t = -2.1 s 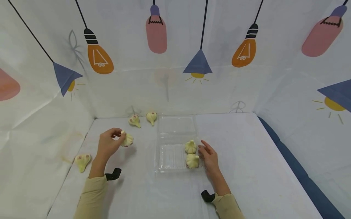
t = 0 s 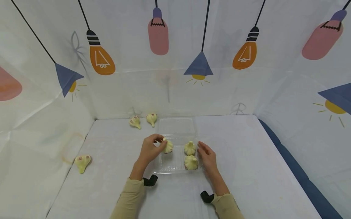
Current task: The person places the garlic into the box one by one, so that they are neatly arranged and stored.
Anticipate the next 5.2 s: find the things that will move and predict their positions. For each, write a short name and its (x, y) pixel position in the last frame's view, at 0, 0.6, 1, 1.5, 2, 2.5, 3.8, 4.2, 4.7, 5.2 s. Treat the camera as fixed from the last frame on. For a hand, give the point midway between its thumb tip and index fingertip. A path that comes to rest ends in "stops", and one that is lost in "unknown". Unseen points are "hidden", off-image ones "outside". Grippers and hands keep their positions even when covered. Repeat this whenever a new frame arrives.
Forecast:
garlic bulb: (168, 146) (173, 147) (175, 147) stops
left hand: (165, 142) (171, 143) (173, 143) (176, 143) (177, 144) (178, 145) (179, 145) (178, 145) (174, 146) (165, 150)

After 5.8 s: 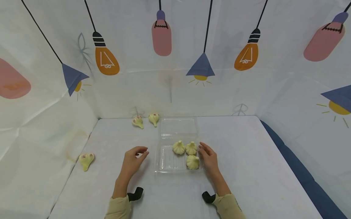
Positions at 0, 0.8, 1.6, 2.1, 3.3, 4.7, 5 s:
garlic bulb: (87, 160) (87, 160) (87, 160) (87, 160) (88, 159) (110, 153) (121, 153)
left hand: (147, 152) (110, 164) (76, 170) (76, 170) (82, 168) (99, 153) (112, 150)

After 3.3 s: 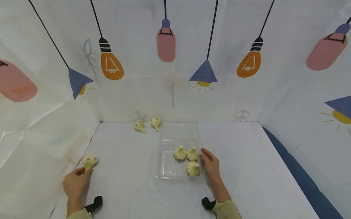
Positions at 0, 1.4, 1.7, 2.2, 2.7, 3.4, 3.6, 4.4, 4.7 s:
garlic bulb: (90, 162) (112, 156) (123, 157) (132, 155) (138, 155) (153, 156) (157, 156) (169, 160) (171, 161)
left hand: (83, 171) (101, 156) (114, 153) (126, 151) (132, 152) (149, 152) (154, 152) (168, 157) (171, 158)

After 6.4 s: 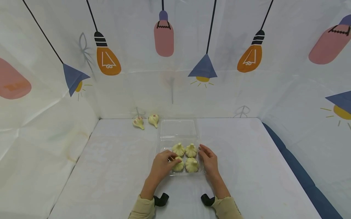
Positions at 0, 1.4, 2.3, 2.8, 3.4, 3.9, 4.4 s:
left hand: (180, 161) (182, 163) (180, 161) (172, 157) (157, 146) (146, 139) (141, 136)

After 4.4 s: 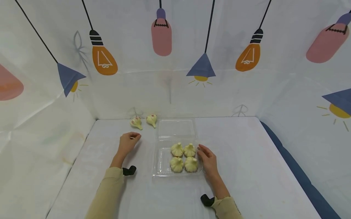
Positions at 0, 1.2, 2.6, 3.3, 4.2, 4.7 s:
garlic bulb: (136, 123) (136, 122) (138, 119) (140, 128) (145, 131) (149, 136)
left hand: (139, 136) (139, 130) (134, 127) (131, 125) (137, 128) (142, 133)

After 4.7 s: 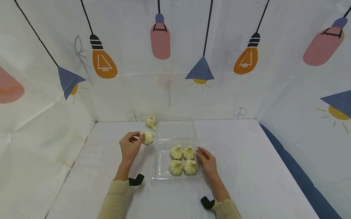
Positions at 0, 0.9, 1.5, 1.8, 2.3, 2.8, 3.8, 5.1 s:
garlic bulb: (148, 138) (158, 147) (162, 149) (162, 149) (163, 150) (164, 151) stops
left hand: (141, 135) (153, 144) (158, 145) (159, 145) (161, 146) (161, 147) (162, 149) (162, 150)

